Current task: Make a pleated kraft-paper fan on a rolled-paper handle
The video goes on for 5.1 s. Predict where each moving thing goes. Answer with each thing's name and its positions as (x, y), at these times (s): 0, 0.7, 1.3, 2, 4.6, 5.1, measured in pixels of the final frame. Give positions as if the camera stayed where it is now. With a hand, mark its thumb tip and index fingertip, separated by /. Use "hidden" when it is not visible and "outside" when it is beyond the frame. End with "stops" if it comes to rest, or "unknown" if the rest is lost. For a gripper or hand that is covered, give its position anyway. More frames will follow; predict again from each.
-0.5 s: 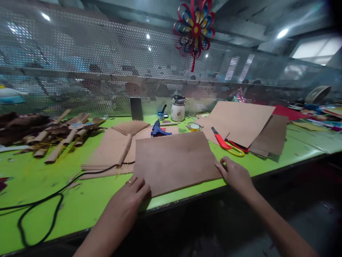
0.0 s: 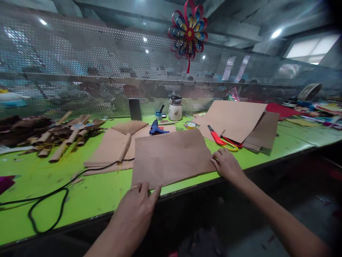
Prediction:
left hand: (140, 201)/(159, 186) (144, 198)/(159, 186) (144, 195)/(158, 186) (182, 197)/(181, 181) (173, 192)/(171, 185) (173, 191)/(171, 185)
right hand: (212, 158)/(215, 159) (165, 212)/(164, 184) (212, 185)/(212, 168) (191, 192)/(188, 175) unknown

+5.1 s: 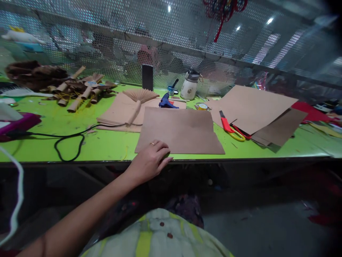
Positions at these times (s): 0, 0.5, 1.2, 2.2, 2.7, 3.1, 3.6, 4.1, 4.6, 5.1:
large kraft paper sheet: (179, 131) (177, 129) (175, 128) (175, 130) (176, 127) (173, 129) stops
red and black utility knife: (226, 123) (226, 123) (235, 122) (241, 152) (239, 159) (240, 162) (239, 163) (237, 162) (238, 165) (240, 165)
left hand: (171, 158)/(171, 153) (168, 156)/(170, 152) (182, 142)/(181, 139) (179, 146)/(183, 137) (194, 150)/(201, 146) (194, 156)/(203, 150) unknown

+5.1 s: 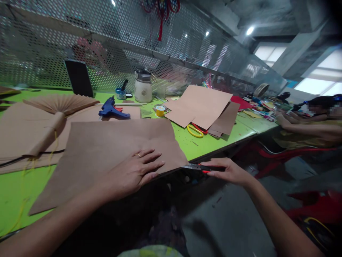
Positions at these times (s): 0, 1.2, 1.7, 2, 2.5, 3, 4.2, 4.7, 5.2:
large kraft paper sheet: (118, 150) (118, 150) (119, 150) (117, 150) (119, 150) (131, 156) (134, 159) stops
red and black utility knife: (202, 168) (193, 172) (186, 174) (180, 176) (179, 177) (190, 174) (173, 183) (162, 188) (140, 202)
left hand: (157, 175)/(166, 164) (156, 175)/(164, 163) (154, 170)/(163, 161) (153, 169)/(163, 159) (153, 169)/(164, 160) (154, 167)/(160, 159) (119, 176)/(131, 166) stops
right hand: (210, 175)/(201, 165) (201, 180)/(192, 168) (195, 182)/(185, 171) (190, 183)/(180, 172) (188, 184)/(178, 173) (197, 180)/(188, 170) (181, 193)/(171, 179) (170, 198)/(158, 184) (149, 211)/(137, 196)

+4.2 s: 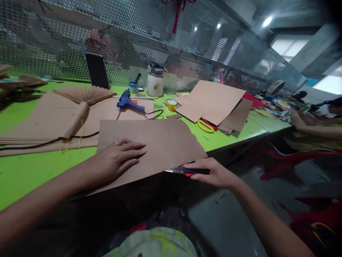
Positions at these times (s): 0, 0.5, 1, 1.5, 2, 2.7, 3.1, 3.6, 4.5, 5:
red and black utility knife: (186, 171) (176, 174) (156, 184) (144, 189) (147, 189) (140, 191) (150, 181) (156, 178) (145, 185) (144, 186)
left hand: (138, 161)/(147, 153) (137, 160)/(148, 152) (138, 161)/(148, 153) (138, 162)/(147, 154) (104, 169)/(113, 163) (98, 173)/(109, 166) (112, 189)/(121, 164) (107, 176)/(117, 164) (104, 178)/(118, 168) (101, 173)/(119, 167)
right hand: (194, 180)/(184, 167) (184, 183)/(173, 170) (167, 191)/(156, 178) (156, 197)/(144, 185) (159, 197)/(149, 184) (152, 200)/(142, 186) (161, 188)/(152, 176) (169, 186)/(160, 174) (158, 193)/(147, 180) (156, 195)/(145, 181)

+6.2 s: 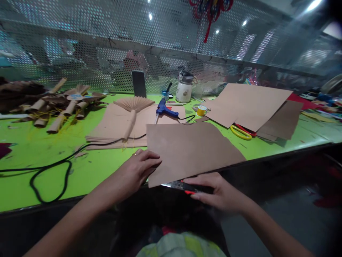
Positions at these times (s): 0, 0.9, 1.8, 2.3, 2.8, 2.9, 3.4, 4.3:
large kraft paper sheet: (190, 150) (189, 150) (185, 150) (179, 150) (180, 139) stops
narrow kraft paper strip: hidden hidden hidden hidden (184, 158) (184, 157) (192, 139) (182, 156)
red and black utility knife: (186, 187) (180, 205) (227, 124) stops
left hand: (155, 167)/(164, 163) (155, 167)/(163, 164) (153, 176)/(158, 156) (151, 171)/(155, 151) (152, 167)/(155, 150) (155, 166)/(158, 148) (170, 160)/(164, 140) (156, 192)/(154, 179)
right hand: (195, 199)/(184, 183) (193, 214)/(180, 198) (230, 121)/(230, 116) (211, 148)/(210, 134) (212, 146)/(211, 139) (214, 145)/(213, 141) (228, 114)/(224, 109) (209, 187)/(200, 185)

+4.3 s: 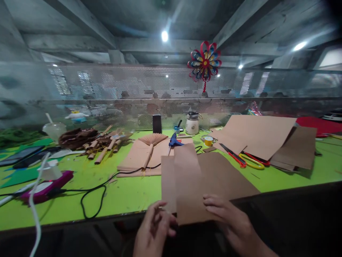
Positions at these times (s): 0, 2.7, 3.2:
large kraft paper sheet: (214, 178) (238, 127) (252, 138)
right hand: (218, 218)/(206, 212) (239, 135)/(234, 134) (232, 152)/(228, 146)

